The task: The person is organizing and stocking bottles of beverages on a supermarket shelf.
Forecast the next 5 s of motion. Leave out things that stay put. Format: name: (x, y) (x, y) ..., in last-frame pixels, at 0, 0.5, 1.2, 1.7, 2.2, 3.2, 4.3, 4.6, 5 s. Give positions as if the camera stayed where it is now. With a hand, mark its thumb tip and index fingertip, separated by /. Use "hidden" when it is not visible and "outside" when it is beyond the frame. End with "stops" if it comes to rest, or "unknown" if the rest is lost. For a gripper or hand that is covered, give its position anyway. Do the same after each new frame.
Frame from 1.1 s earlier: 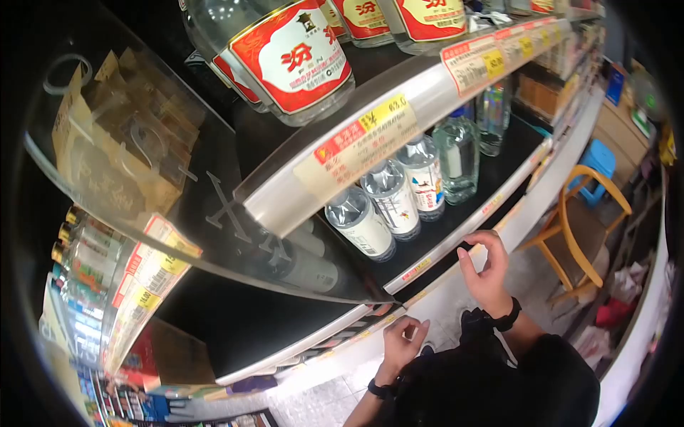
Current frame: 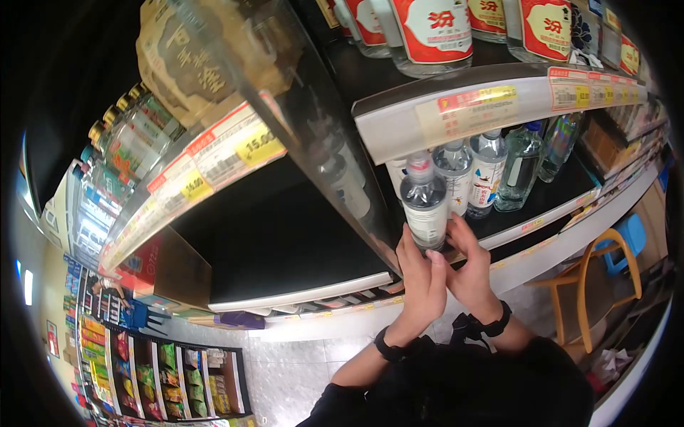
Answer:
clear water bottle with pink cap and white-green label: (425, 208) (464, 216) (381, 304) (335, 231) (336, 215) (342, 174) stops
clear water bottle with pink cap and blue tree-patterned label: (454, 177) (454, 177) (454, 177) (454, 177) (454, 177) (454, 177) (445, 197) (454, 202) (481, 307)
left hand: (438, 252)/(407, 225) (469, 288)/(430, 239) (344, 343)/(333, 298) (320, 275)/(326, 239) (317, 259)/(330, 236) (311, 261)/(326, 250) (437, 255)/(414, 219) (464, 264)/(428, 214) (433, 382)/(427, 306)
right hand: (433, 252)/(456, 210) (449, 254)/(458, 228) (358, 316)/(365, 285) (341, 263)/(362, 224) (339, 288)/(364, 241) (354, 298)/(350, 274) (445, 233)/(471, 204) (444, 241)/(463, 210) (435, 300)/(452, 267)

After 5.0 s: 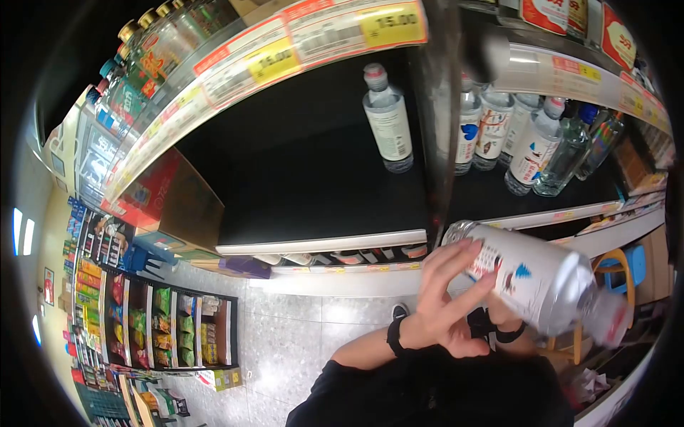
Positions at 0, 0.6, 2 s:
clear water bottle with pink cap and blue tree-patterned label: (529, 278) (375, 190) (385, 119)
left hand: (483, 351)/(489, 265) (360, 245)/(361, 202) (351, 163)/(380, 152)
right hand: (477, 267)/(500, 235) (382, 227)/(407, 186) (380, 182)/(409, 150)

